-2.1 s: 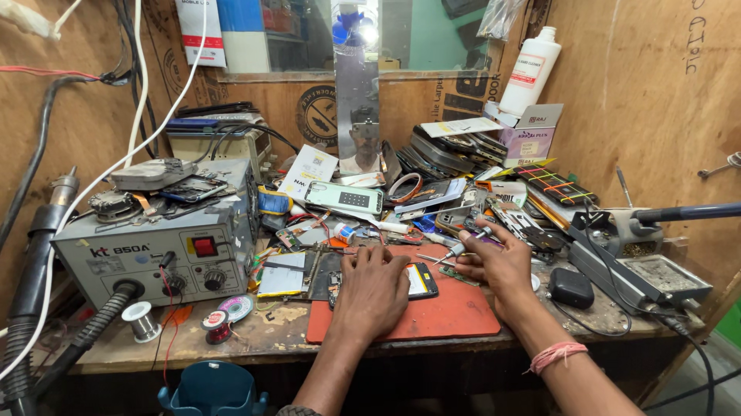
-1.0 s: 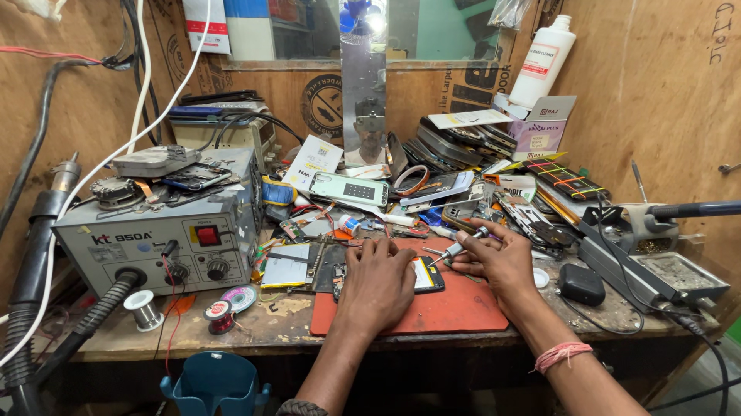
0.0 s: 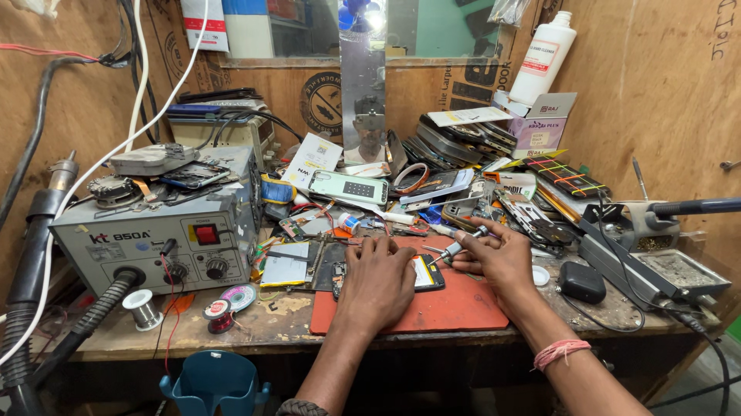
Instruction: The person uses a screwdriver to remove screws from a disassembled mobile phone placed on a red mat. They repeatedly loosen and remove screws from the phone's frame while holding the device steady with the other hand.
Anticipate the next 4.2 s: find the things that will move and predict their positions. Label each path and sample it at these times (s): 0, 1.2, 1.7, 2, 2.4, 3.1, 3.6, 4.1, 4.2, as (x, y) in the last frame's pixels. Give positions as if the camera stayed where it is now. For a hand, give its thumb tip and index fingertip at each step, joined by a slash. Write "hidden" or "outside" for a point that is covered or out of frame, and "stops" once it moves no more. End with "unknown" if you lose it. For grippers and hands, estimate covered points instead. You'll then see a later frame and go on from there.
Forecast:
small silver precision screwdriver: (457, 246) (469, 232) (459, 235) (459, 235) (460, 235) (437, 231) (438, 233) stops
left hand: (408, 265)/(410, 254) (418, 271)/(426, 268) stops
right hand: (460, 236)/(470, 220) (473, 223)/(487, 209) (454, 237)/(472, 202) (453, 239)/(472, 203) (449, 239)/(471, 199) (421, 237)/(428, 193) (430, 234)/(436, 192) (435, 235)/(428, 193) (431, 237)/(428, 201)

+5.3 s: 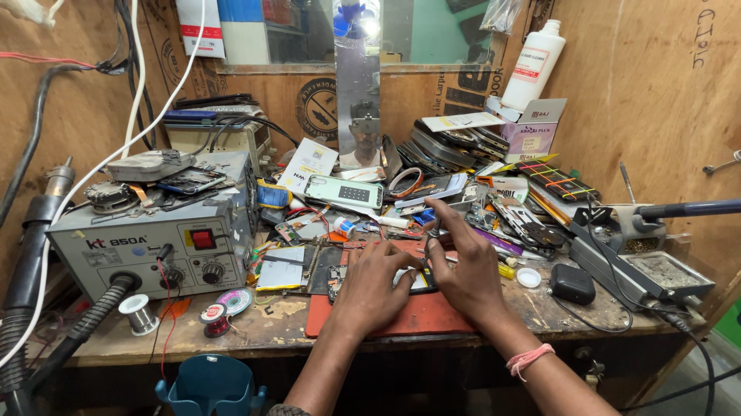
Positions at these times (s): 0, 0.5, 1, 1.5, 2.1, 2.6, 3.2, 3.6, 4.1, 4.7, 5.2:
small silver precision screwdriver: (432, 236) (434, 234) (434, 235) (434, 233) (434, 234) (433, 233) (432, 236) (433, 236) (431, 234) (435, 237) (442, 264)
left hand: (414, 274)/(417, 270) (415, 274)/(418, 270) (415, 275)/(417, 271) (409, 274)/(401, 262) stops
right hand: (427, 238)/(428, 197) (428, 237)/(432, 196) (427, 241)/(433, 196) (430, 242)/(431, 199) (430, 237)/(431, 196) (429, 235)/(430, 196) (428, 237)/(427, 198) (419, 238)/(428, 204) (422, 242)/(426, 202) (428, 244)/(438, 205) (438, 256)/(435, 234)

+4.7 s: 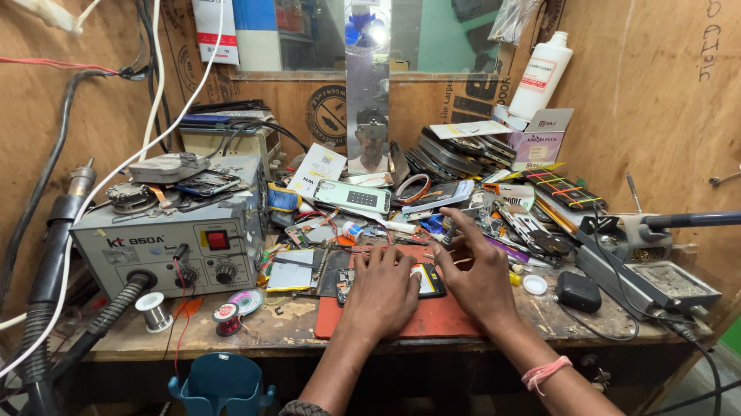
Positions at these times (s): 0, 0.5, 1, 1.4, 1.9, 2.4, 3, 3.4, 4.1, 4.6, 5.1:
small silver precision screwdriver: (442, 240) (450, 268) (438, 274) (469, 247) (471, 243) (466, 250) stops
left hand: (417, 277)/(407, 265) (416, 276)/(409, 264) (416, 276)/(409, 264) (416, 275)/(409, 262) (414, 275)/(409, 261) (414, 275)/(409, 261) (415, 274)/(409, 260) (415, 274)/(409, 261) (415, 274)/(409, 261) (416, 274)/(410, 260) (418, 276)/(435, 261)
right hand: (436, 247)/(446, 209) (445, 259)/(443, 238) (431, 270)/(431, 242) (475, 237)/(486, 225) (472, 243)/(488, 223) (466, 242)/(484, 226) stops

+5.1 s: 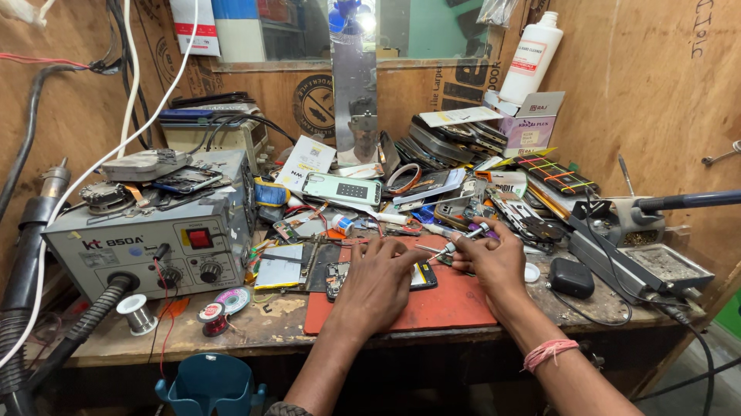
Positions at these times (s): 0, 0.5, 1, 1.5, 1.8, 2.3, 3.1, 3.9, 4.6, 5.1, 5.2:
small silver precision screwdriver: (454, 245) (462, 234) (456, 238) (455, 240) (454, 239) (437, 232) stops
right hand: (456, 237)/(472, 220) (468, 230)/(491, 211) (459, 233)/(475, 206) (459, 236)/(474, 210) (456, 235)/(473, 206) (426, 240)/(433, 194) (426, 234)/(430, 200) (441, 230)/(436, 193) (436, 232)/(439, 201) (434, 232)/(436, 195) (440, 228)/(439, 191)

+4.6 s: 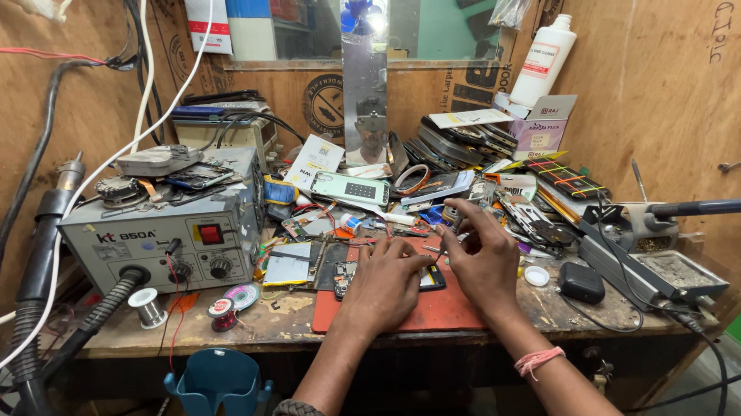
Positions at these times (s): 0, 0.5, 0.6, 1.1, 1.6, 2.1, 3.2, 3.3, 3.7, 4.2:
left hand: (416, 272)/(430, 261) (416, 272)/(430, 260) (416, 272)/(430, 261) (414, 272)/(428, 261) (414, 270)/(415, 257) stops

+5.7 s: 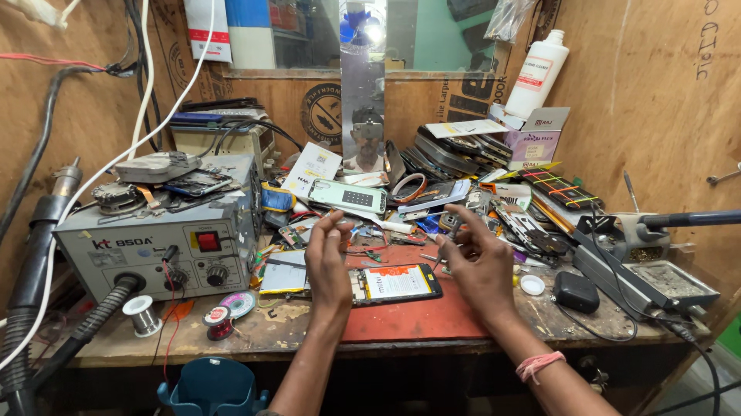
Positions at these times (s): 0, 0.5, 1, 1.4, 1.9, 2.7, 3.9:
small silver precision screwdriver: (449, 240) (455, 237) (436, 243) (458, 241) (465, 240) (481, 246) (461, 266)
left hand: (335, 231)/(345, 214) (373, 246)/(378, 233) (384, 257)/(390, 248) (403, 272)/(401, 256) (418, 296)/(410, 268) (423, 300)/(425, 278) (421, 301)/(427, 278)
right hand: (438, 240)/(447, 206) (453, 236)/(461, 210) (442, 241)/(443, 218) (473, 233)/(478, 215) (484, 231)/(484, 219) (485, 246)/(497, 226) (465, 261)/(469, 235)

